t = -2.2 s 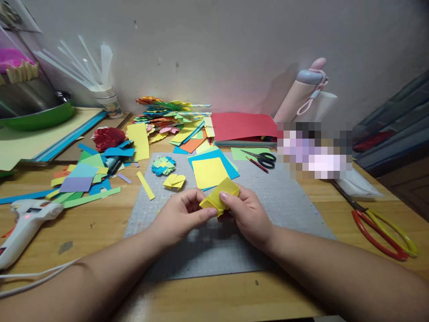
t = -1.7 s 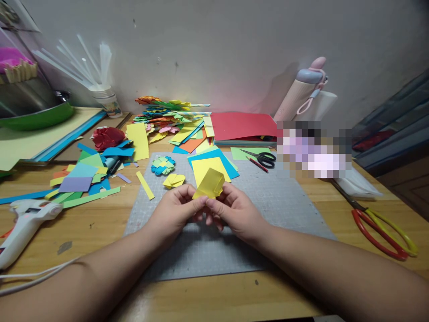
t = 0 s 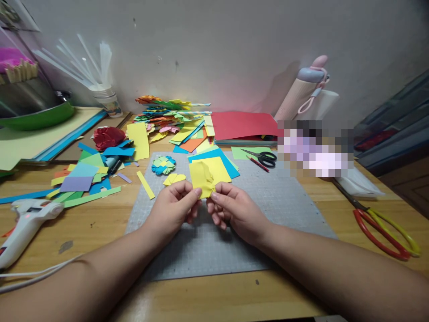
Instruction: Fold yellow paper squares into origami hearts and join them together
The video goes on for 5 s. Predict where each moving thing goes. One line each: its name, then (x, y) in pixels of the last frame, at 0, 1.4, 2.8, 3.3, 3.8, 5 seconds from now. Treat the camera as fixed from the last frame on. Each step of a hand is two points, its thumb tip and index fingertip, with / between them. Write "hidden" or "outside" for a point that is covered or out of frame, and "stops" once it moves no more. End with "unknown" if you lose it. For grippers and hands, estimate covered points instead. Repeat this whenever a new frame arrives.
folded yellow origami heart: (202, 178) (196, 196) (211, 200) (212, 204) (213, 206) (208, 200)
left hand: (206, 188)/(195, 202) (210, 197)/(200, 208) (205, 193)/(200, 199) (208, 199)/(205, 202) (204, 201)/(201, 208) (203, 187)/(195, 201)
right hand: (210, 192)/(215, 200) (205, 204)/(217, 212) (215, 195)/(219, 200) (211, 198)/(214, 205) (211, 203)/(213, 211) (211, 200)/(206, 202)

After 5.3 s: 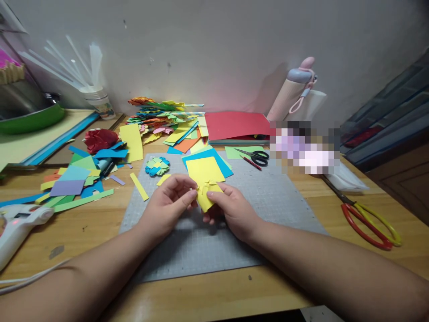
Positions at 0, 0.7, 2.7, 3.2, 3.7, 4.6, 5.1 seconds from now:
folded yellow origami heart: (208, 196) (199, 188) (195, 190) (194, 191) (193, 190) stops
left hand: (198, 191)/(195, 187) (198, 191)/(187, 184) (206, 190)/(197, 197) (206, 190)/(198, 196) (203, 190)/(196, 195) (192, 180)/(194, 195) (198, 185)/(194, 199)
right hand: (206, 192)/(203, 198) (198, 200)/(197, 201) unknown

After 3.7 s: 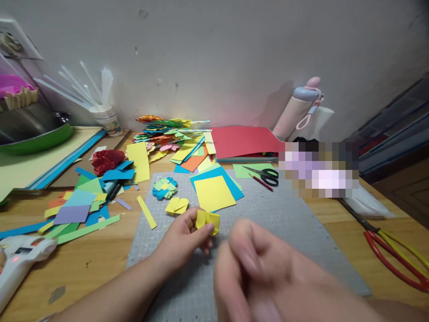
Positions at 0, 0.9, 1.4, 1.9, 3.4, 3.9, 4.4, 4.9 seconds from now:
folded yellow origami heart: (208, 222) (203, 217) (205, 219) (200, 219) (208, 231) (208, 223) (204, 219) (204, 221)
left hand: (219, 224)/(211, 227) (207, 212)/(207, 226) (213, 217)/(208, 231) (207, 213)/(203, 229) (215, 228)/(205, 239) (211, 221)/(207, 230) (207, 216)/(206, 225) (207, 218)/(206, 226)
right hand: (218, 280)/(221, 263) (211, 215)/(215, 228) (212, 214)/(217, 228) (211, 218)/(214, 233) (212, 224)/(225, 237) (216, 217)/(220, 230) (214, 217)/(217, 221) (214, 218)/(221, 225)

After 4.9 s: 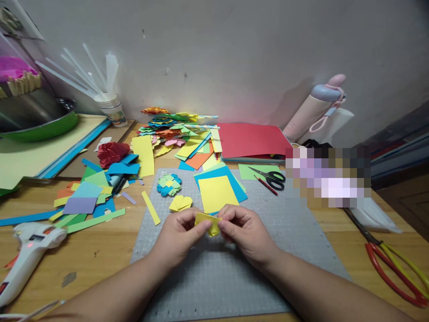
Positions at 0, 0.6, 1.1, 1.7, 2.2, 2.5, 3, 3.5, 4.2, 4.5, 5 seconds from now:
folded yellow origami heart: (208, 224) (209, 235) (209, 234) (210, 236) (213, 227) (215, 240) (214, 252) (213, 254) (228, 226) (225, 232) (212, 223)
left hand: (212, 221)/(210, 229) (214, 229)/(206, 241) (214, 229)/(203, 239) (217, 235)/(206, 239) (214, 225)/(202, 236) (215, 232)/(205, 244) (212, 236)/(207, 243) (207, 239)/(199, 245) (198, 235)/(191, 241) (209, 237)/(221, 235) (213, 223)/(200, 225)
right hand: (219, 223)/(226, 230) (218, 226)/(222, 233) (209, 240)/(219, 243) (211, 237)/(225, 239) (212, 229)/(213, 236) (211, 235)/(219, 243) (210, 250)/(219, 255) (211, 244)/(222, 255) (226, 218)/(230, 230) (219, 220)/(218, 229) (220, 220)/(220, 222)

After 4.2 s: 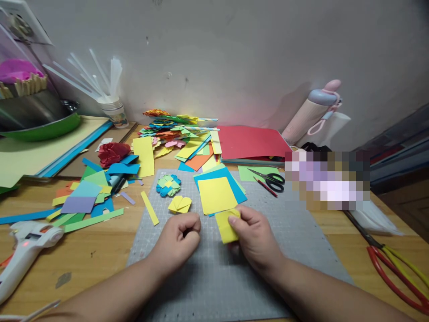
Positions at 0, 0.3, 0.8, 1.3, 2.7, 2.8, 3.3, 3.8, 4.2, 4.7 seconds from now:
folded yellow origami heart: (227, 225) (224, 231) (211, 222) (216, 228) (217, 232) (227, 214) (255, 193) (261, 195) stops
left hand: (197, 235)/(190, 241) (208, 237)/(220, 235) (212, 222)/(199, 225) (219, 229)/(218, 239) (220, 233)/(213, 241) (217, 230)/(212, 223) (212, 220)/(217, 205) (208, 214)/(212, 217) stops
right hand: (225, 218)/(229, 230) (218, 220)/(217, 229) (219, 219)/(219, 222) (220, 217)/(224, 229) (218, 219)/(217, 221) (229, 203)/(225, 202) (256, 184)/(252, 175) (225, 212)/(219, 208) stops

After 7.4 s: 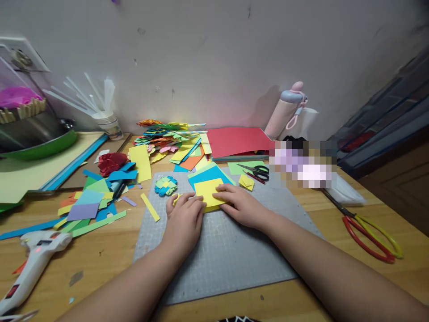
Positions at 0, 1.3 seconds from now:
yellow paper square: (210, 195) (231, 232)
left hand: (201, 206)/(206, 209) (222, 252)/(234, 251)
right hand: (221, 203)/(212, 197) (256, 247)/(239, 244)

